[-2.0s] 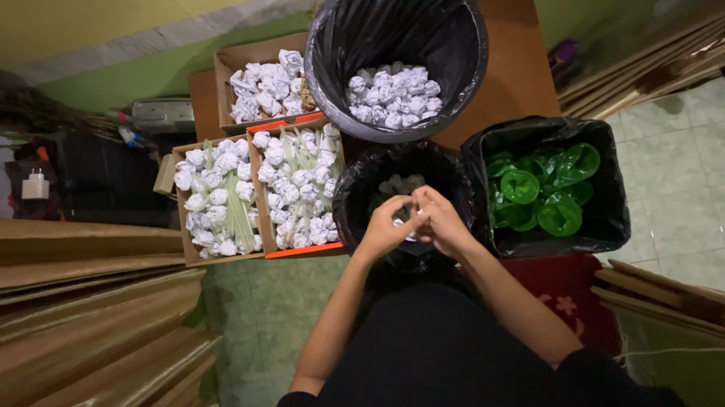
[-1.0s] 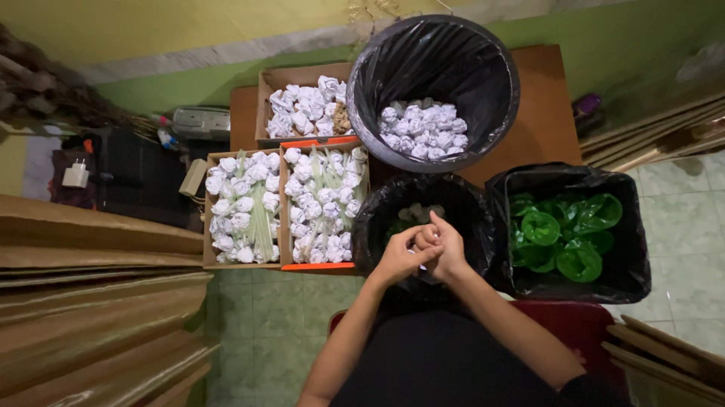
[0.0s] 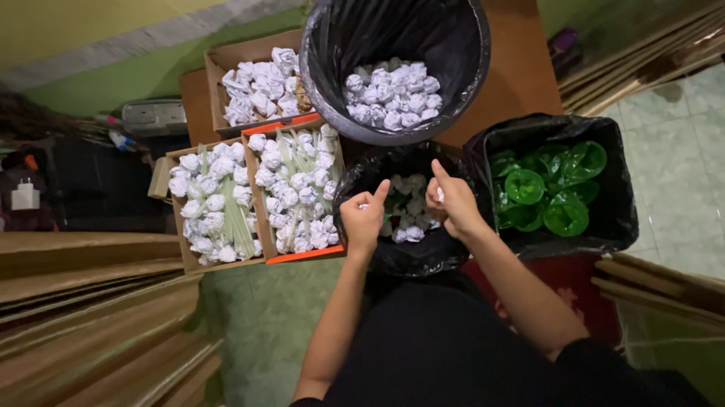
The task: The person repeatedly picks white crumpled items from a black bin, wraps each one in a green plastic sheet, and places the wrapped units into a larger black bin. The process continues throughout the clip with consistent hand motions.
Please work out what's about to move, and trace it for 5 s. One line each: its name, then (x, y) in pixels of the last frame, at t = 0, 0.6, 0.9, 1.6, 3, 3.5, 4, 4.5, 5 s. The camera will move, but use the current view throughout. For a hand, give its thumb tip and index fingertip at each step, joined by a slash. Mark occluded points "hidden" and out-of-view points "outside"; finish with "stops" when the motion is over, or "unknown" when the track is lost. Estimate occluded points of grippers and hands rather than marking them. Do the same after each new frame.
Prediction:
white crumpled paper ball: (439, 194) (423, 146) (394, 108) hidden hidden hidden hidden hidden hidden
white crumpled paper ball: (364, 208) (376, 183) (365, 163) (373, 107) hidden hidden hidden hidden hidden
left hand: (383, 186)/(378, 213) (389, 188)/(379, 167) (379, 169)/(353, 148) (375, 118)/(366, 102) (362, 100)/(370, 100) (380, 172)/(388, 180) (381, 182)/(389, 188) (382, 186)/(390, 191) (384, 188)/(391, 194)
right hand: (439, 165)/(441, 200) (430, 145)/(413, 141) (394, 115)/(392, 103) (386, 72)/(380, 85) (397, 83)/(393, 79) (393, 228)/(391, 220) (396, 219)/(400, 221) (398, 230)/(395, 226) (397, 233)/(396, 230)

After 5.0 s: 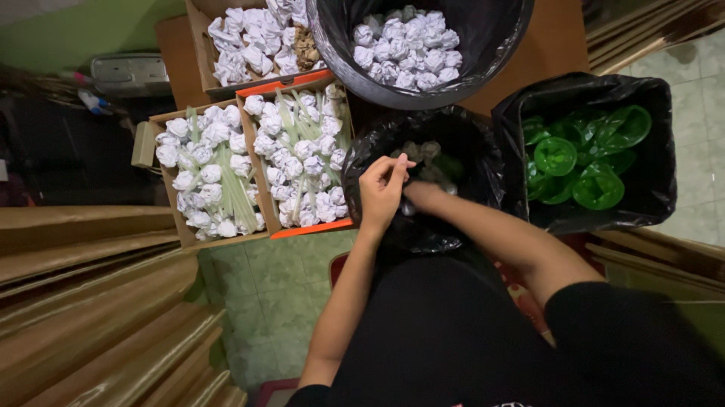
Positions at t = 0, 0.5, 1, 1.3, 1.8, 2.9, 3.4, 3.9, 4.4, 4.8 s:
white crumpled paper ball: hidden (436, 162) (443, 165) (453, 171) (477, 180) (445, 170) (453, 177) (445, 171) (420, 51) hidden
white crumpled paper ball: hidden (432, 178) (431, 180) (393, 182) hidden (419, 199) (386, 193) (388, 186) (389, 129) (386, 104)
left hand: (405, 158)/(411, 164) (428, 178)/(423, 159) (435, 186)/(431, 168) (390, 175)/(400, 169) (409, 161)/(400, 194) (449, 195)/(432, 161) (410, 171)/(402, 201) (401, 162)/(404, 191) (403, 135)/(379, 118) (396, 111)/(379, 92)
right hand: (407, 202)/(405, 198) (433, 174)/(434, 151) (451, 156)/(448, 157) (451, 153)/(440, 162) (475, 142)/(475, 173) (446, 168)/(442, 163) (455, 141)/(448, 178) (445, 139)/(440, 169) (414, 67)/(422, 38) (411, 73)/(415, 60)

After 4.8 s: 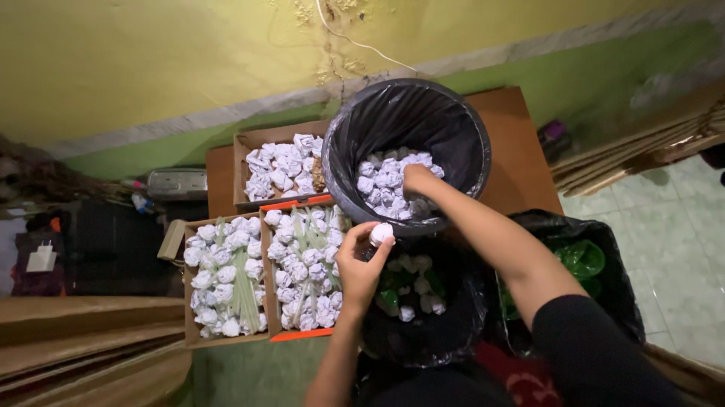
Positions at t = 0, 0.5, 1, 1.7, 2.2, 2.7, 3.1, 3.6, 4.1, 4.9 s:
white crumpled paper ball: (382, 234) (383, 193) (392, 160) hidden hidden hidden hidden hidden hidden hidden
crushed green plastic cup: hidden hidden hidden hidden hidden hidden hidden (438, 271) (483, 267) (567, 262)
left hand: (390, 240)/(377, 225) (392, 201)/(379, 181) (394, 161)/(392, 151) (390, 165)/(393, 150) (381, 253)/(386, 249) (392, 275)/(398, 272) (394, 277)/(398, 275) (438, 294)/(431, 258) (487, 280)/(493, 267) (576, 274)/(583, 260)
right hand: (410, 199)/(414, 190) (391, 162)/(393, 169) (391, 161)/(391, 156) (391, 156)/(395, 144) (420, 267)/(424, 264) (434, 285)/(435, 281) (436, 290)/(432, 284) (449, 292)/(441, 267) (505, 285)/(505, 267) (596, 285)/(613, 260)

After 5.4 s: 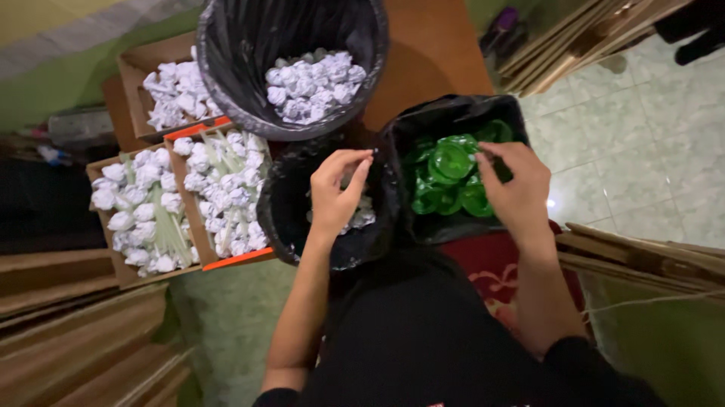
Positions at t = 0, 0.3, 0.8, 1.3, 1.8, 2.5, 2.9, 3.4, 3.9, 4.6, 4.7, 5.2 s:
white crumpled paper ball: hidden hidden hidden hidden hidden (337, 199) (337, 199) (341, 204) (323, 190) (325, 197) (325, 196) (333, 200)
white crumpled paper ball: hidden hidden hidden hidden hidden (308, 209) (290, 199) (292, 205) (293, 210) hidden hidden hidden
left hand: (366, 163)/(368, 155) (317, 179)/(319, 173) (299, 184)/(303, 181) (296, 186)/(299, 183) (298, 186)/(300, 184) (306, 207)/(294, 184) (294, 189)/(303, 182) (293, 183)/(293, 215) (311, 203)/(300, 184) (317, 212)/(310, 203) (316, 209)/(308, 202) (327, 210)/(321, 189)
right hand: (479, 156)/(484, 143) (351, 206)/(352, 195) (336, 220)/(338, 215) (329, 222)/(330, 212) (341, 223)/(338, 212) (330, 208)/(332, 202) (330, 189)/(321, 191) (337, 166)/(343, 203) (328, 184)/(320, 183) (321, 190)/(326, 193) (316, 195)/(321, 191) (333, 188)/(330, 198)

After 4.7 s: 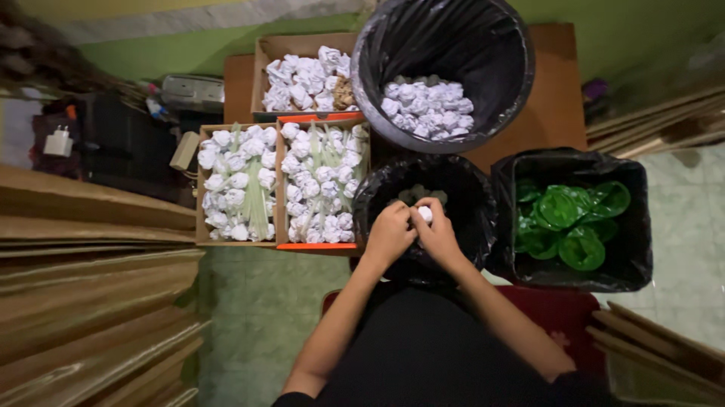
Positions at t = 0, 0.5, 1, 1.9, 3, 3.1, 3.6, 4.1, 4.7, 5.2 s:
white crumpled paper ball: (424, 214) (430, 220) (439, 222) (444, 199) hidden hidden hidden hidden hidden hidden
white crumpled paper ball: hidden hidden hidden (406, 216) (389, 156) (397, 133) (428, 89) (430, 98) hidden hidden
left hand: (419, 224)/(413, 216) (434, 228)/(431, 207) (435, 219)/(435, 204) (433, 212)/(427, 195) (397, 163)/(387, 151) (405, 139)/(393, 127) (433, 98)/(426, 80) (435, 101)/(431, 88) (407, 175)/(409, 176) (392, 192)/(397, 197)
right hand: (417, 211)/(419, 208) (433, 208)/(427, 217) (442, 199)/(434, 216) (457, 183)/(440, 194) (404, 102)/(403, 110) (411, 105)/(402, 112) (430, 94)/(435, 87) (431, 107)/(440, 95) (428, 212)/(427, 213) (399, 224)/(391, 220)

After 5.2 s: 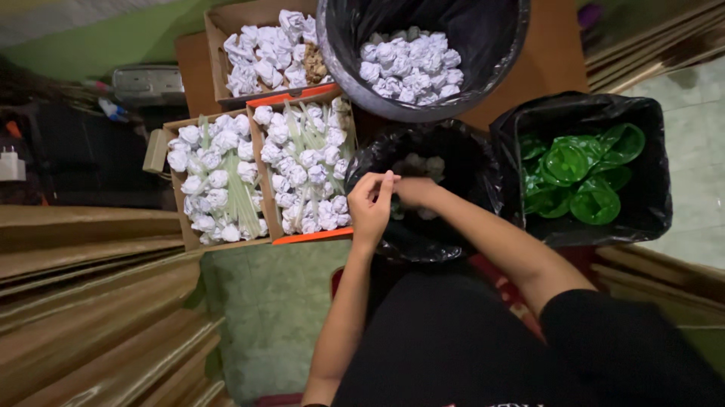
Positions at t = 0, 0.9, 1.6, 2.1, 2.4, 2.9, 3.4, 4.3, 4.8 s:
white crumpled paper ball: hidden hidden (413, 188) (411, 197) (401, 192) (420, 201) (414, 193) hidden hidden
left hand: (389, 174)/(394, 178) (384, 175)/(390, 177) (389, 183)/(397, 177) (400, 172)/(418, 195) (380, 167)/(405, 195) (395, 178)/(428, 185) (401, 182)/(400, 205) (395, 163)/(406, 183) (379, 162)/(426, 168)
right hand: (398, 197)/(389, 194) (386, 194)/(385, 193) (413, 191)/(418, 196) (433, 193)/(416, 214) (444, 186)/(426, 182) (412, 203)/(413, 189) (419, 172)/(410, 186) (407, 173)/(396, 187) (406, 181)/(403, 201)

